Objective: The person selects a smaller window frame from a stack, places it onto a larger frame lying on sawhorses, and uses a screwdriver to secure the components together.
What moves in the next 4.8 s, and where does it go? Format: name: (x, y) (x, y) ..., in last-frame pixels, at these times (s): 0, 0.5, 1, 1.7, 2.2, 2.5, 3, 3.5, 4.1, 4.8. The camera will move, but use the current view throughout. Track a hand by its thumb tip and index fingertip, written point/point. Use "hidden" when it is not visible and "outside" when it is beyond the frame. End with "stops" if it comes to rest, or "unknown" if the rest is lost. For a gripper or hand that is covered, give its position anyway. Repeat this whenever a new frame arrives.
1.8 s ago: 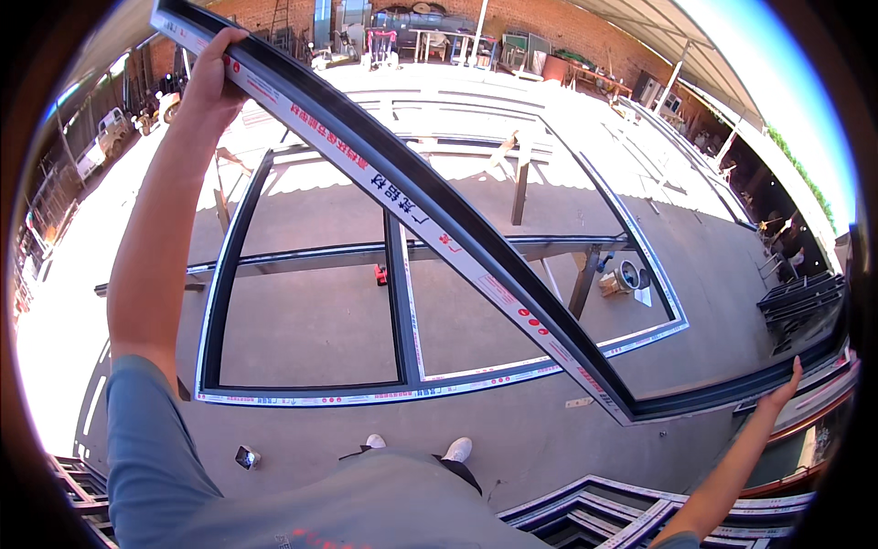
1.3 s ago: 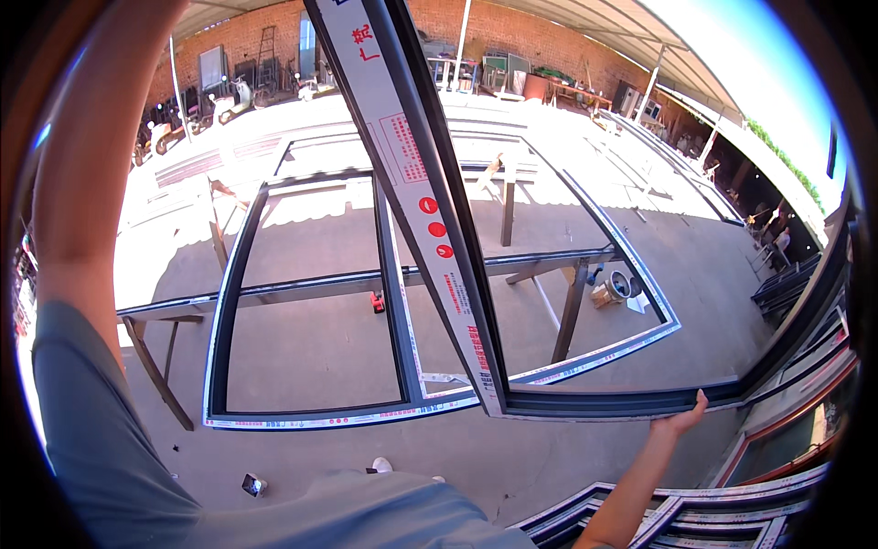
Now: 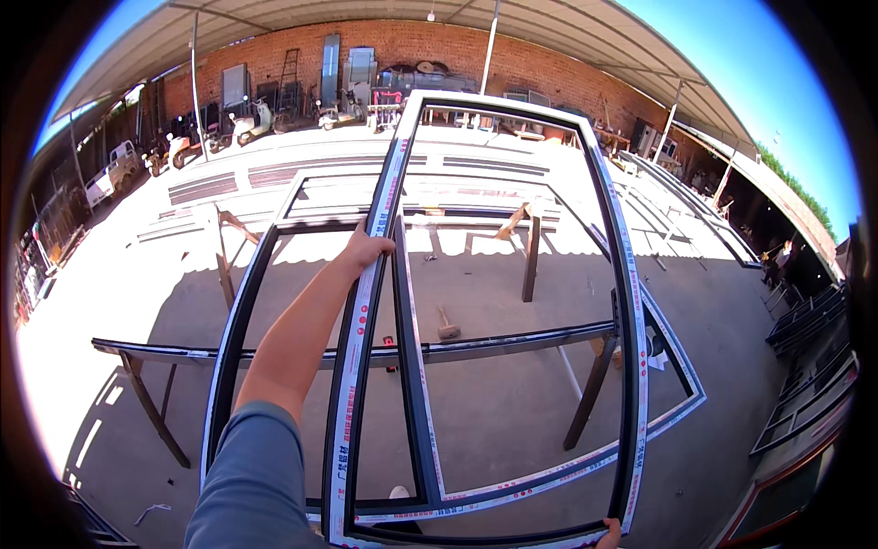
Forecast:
small black window sash frame: (494, 302) (466, 331) (466, 326) (465, 321) (466, 320) (466, 318) (458, 351) (466, 374) stops
left hand: (391, 248)/(378, 229) (382, 306)/(367, 292) (382, 307)/(370, 297) (388, 305)/(372, 293) (391, 306)/(376, 294) (392, 306)/(379, 294) (394, 352)/(370, 337) (406, 434)/(376, 402) (406, 435)/(381, 402) (414, 437)/(388, 406)

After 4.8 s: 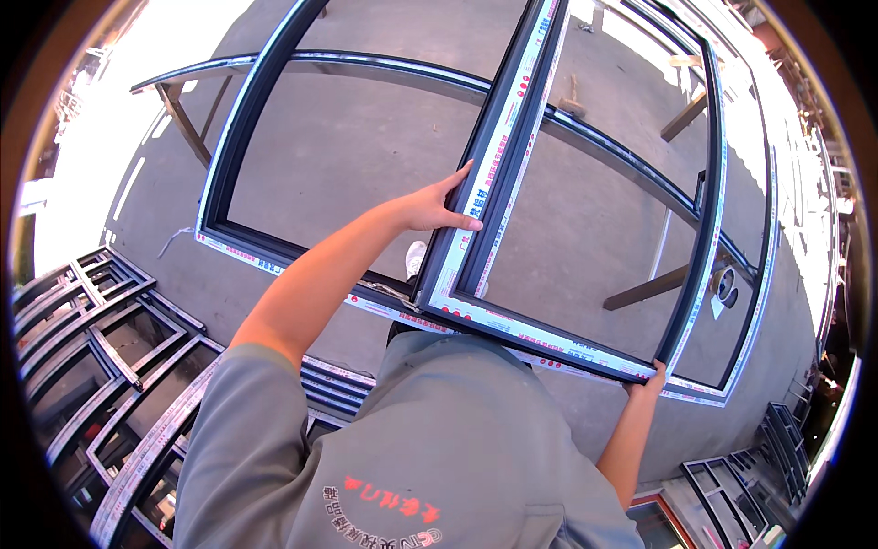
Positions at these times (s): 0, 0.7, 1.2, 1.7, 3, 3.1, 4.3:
small black window sash frame: (597, 178) (604, 187) (621, 141) (624, 142) (631, 183) (631, 181) (662, 177)
left hand: (480, 228)/(466, 163) (492, 234)/(475, 172) (513, 179)/(491, 124) (518, 182)/(499, 123) (386, 323)/(382, 290) (387, 323)/(382, 290) (398, 321)/(389, 294)
right hand: (656, 358)/(647, 359) (673, 364)/(665, 367) (670, 366)/(664, 363) (669, 375)/(664, 373) (681, 362)/(672, 367) (681, 363)/(673, 368) (718, 381)/(713, 383)

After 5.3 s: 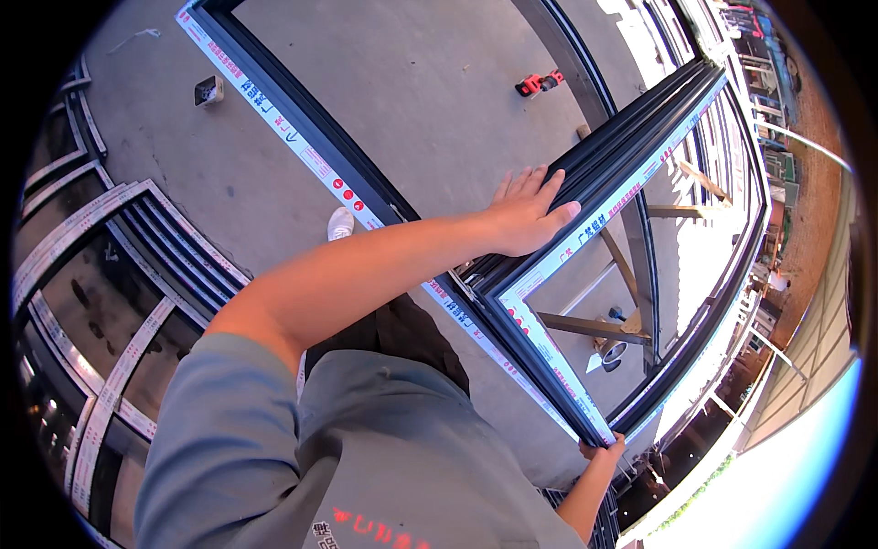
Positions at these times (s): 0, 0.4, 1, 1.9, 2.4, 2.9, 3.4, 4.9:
small black window sash frame: (645, 261) (654, 275) (687, 282) (738, 293) (807, 368) (766, 301) (746, 253) (738, 250)
left hand: (567, 207)/(550, 169) (400, 267)/(408, 223) (399, 267)/(412, 229) (429, 253)/(435, 215) (645, 245)/(644, 209) (430, 279)/(445, 235) (422, 278)/(451, 249) (570, 180)/(585, 139)
right hand: (615, 431)/(602, 430) (619, 436)/(607, 435) (688, 505)/(674, 495) unknown

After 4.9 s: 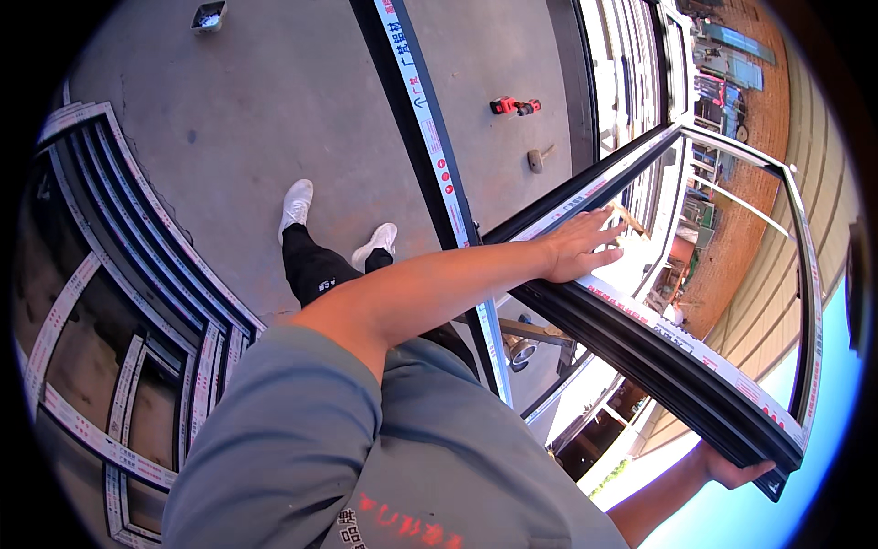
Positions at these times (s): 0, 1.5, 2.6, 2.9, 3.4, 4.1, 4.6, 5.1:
small black window sash frame: (693, 274) (776, 385) (724, 432) (726, 407) (689, 87) stops
left hand: (614, 217)/(614, 189) (688, 399)/(701, 341) (674, 430)/(691, 378) (687, 441)/(706, 375) (723, 461)/(755, 363) outside/(707, 540) (610, 434)/(618, 428) (541, 436)/(537, 431)
right hand: (770, 465)/(785, 422) (729, 479)/(751, 416) (709, 485)/(725, 442) (695, 489)/(714, 446) (615, 450)/(619, 425) (412, 418)/(407, 417) (429, 428)/(427, 424) (385, 460)/(376, 459)

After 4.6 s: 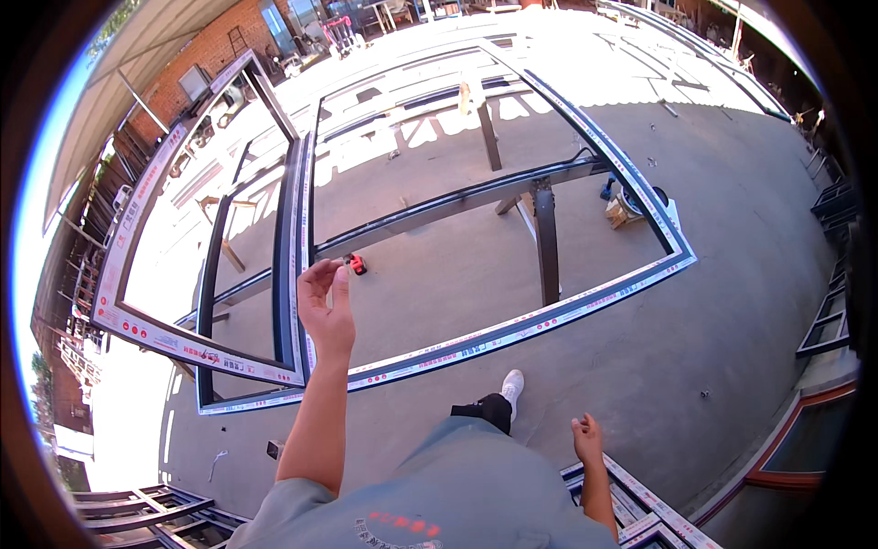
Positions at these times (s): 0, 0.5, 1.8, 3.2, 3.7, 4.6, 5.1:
teal-handled screwdriver: hidden hidden (666, 161) (656, 155) (736, 155) (749, 394) (644, 498)
left hand: (344, 275)/(333, 266) (627, 244)/(622, 250) (657, 233)/(637, 219) (647, 213)/(632, 207) (724, 206)/(708, 205) (714, 425)/(716, 423) (621, 498)/(622, 500)
right hand: (574, 422)/(586, 415) (640, 472)/(643, 477) (727, 237)/(728, 240) (651, 186)/(650, 187) (701, 189)/(695, 190) (687, 331)/(674, 339) (498, 396)/(463, 380)

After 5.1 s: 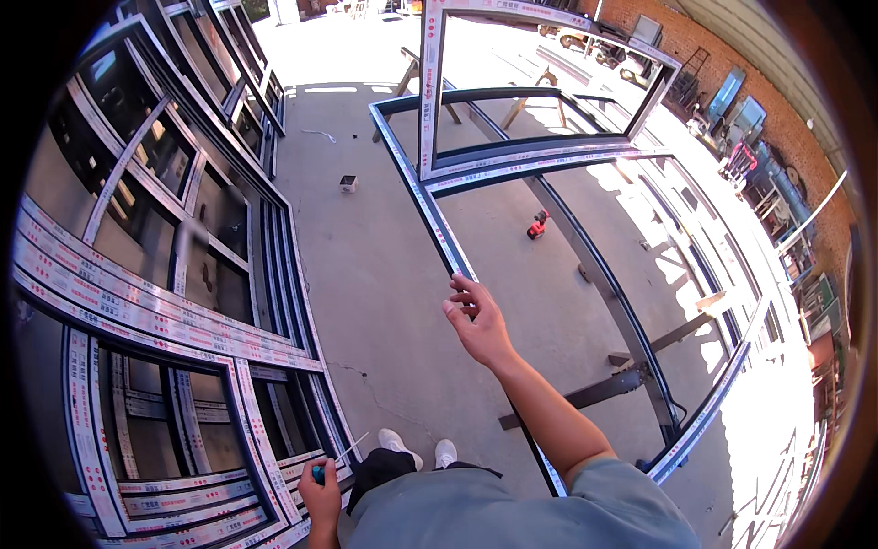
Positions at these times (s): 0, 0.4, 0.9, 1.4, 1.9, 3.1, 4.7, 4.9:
small black window sash frame: (535, 85) (535, 85) (535, 85) (480, 71) (515, 105) (500, 120) (486, 118) (493, 120)
teal-handled screwdriver: (332, 463) (271, 260) (326, 111) (391, 83) (405, 121) (403, 128) (406, 151) (407, 150)
left hand: (330, 462)/(328, 466) (283, 295)/(283, 302) (326, 150)/(323, 157) (401, 130)/(398, 141) (424, 161)/(418, 174) (423, 168)/(424, 172) (443, 175)/(441, 180) (445, 176)/(438, 183)
right hand: (447, 305)/(458, 278) (439, 115)/(472, 100) (423, 66)/(474, 52) (439, 29)/(477, 31) (432, 14)/(470, 39) (433, 10)/(476, 25) stops

